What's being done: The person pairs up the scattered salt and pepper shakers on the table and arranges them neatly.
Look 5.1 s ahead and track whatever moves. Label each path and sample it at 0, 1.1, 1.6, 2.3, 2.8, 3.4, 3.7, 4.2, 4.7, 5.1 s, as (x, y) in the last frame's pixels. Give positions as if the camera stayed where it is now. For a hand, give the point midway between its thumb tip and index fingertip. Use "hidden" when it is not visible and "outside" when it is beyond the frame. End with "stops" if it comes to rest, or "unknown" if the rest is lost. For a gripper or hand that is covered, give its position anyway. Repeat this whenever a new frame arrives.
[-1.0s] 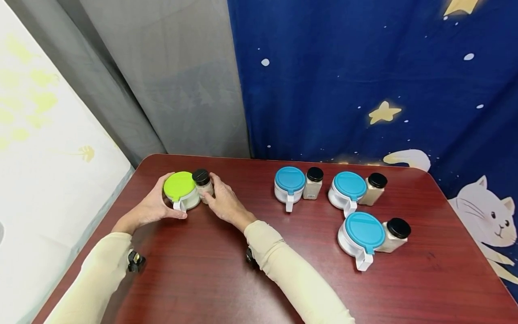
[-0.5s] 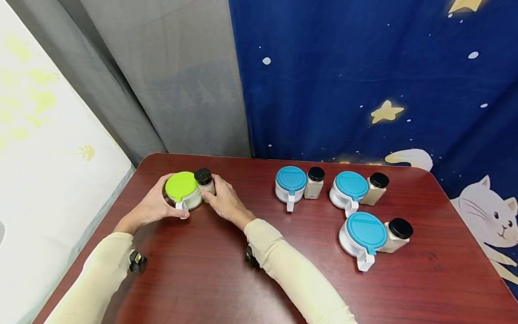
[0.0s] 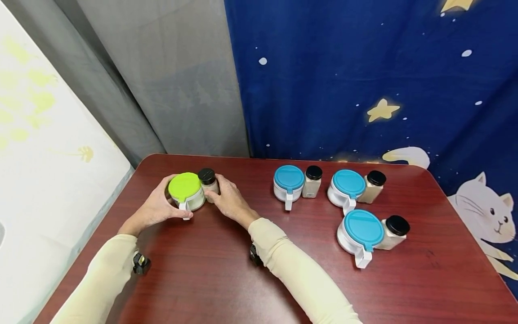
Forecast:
seasoning jar with green lid: (187, 192) (192, 199) (194, 201) (201, 207) (209, 213) (221, 213) (229, 216) (240, 216) (255, 220) (266, 220)
round glass shaker with black cap: (209, 184) (215, 189) (218, 192) (227, 198) (235, 205) (248, 208) (255, 208) (267, 209) (283, 214) (293, 216)
left hand: (181, 195) (187, 202) (190, 205) (196, 212) (204, 217) (217, 217) (223, 220) (235, 221) (250, 224) (261, 225)
right hand: (203, 183) (208, 189) (212, 192) (220, 200) (228, 207) (240, 211) (247, 210) (260, 211) (273, 215) (285, 216)

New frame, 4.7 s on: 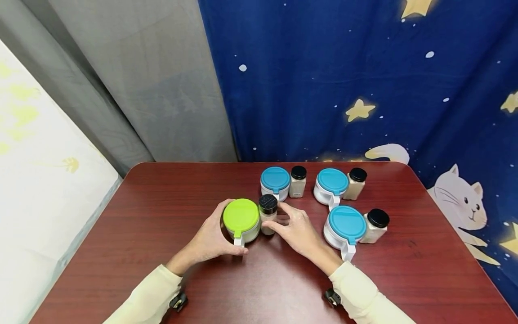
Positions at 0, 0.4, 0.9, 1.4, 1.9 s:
seasoning jar with green lid: (242, 221) (253, 221) (265, 220) (273, 222) (278, 225)
round glass shaker with black cap: (269, 213) (279, 215) (291, 215) (299, 216) (304, 222)
left hand: (237, 225) (248, 226) (261, 225) (269, 227) (273, 230)
right hand: (260, 215) (271, 215) (283, 215) (293, 217) (296, 222)

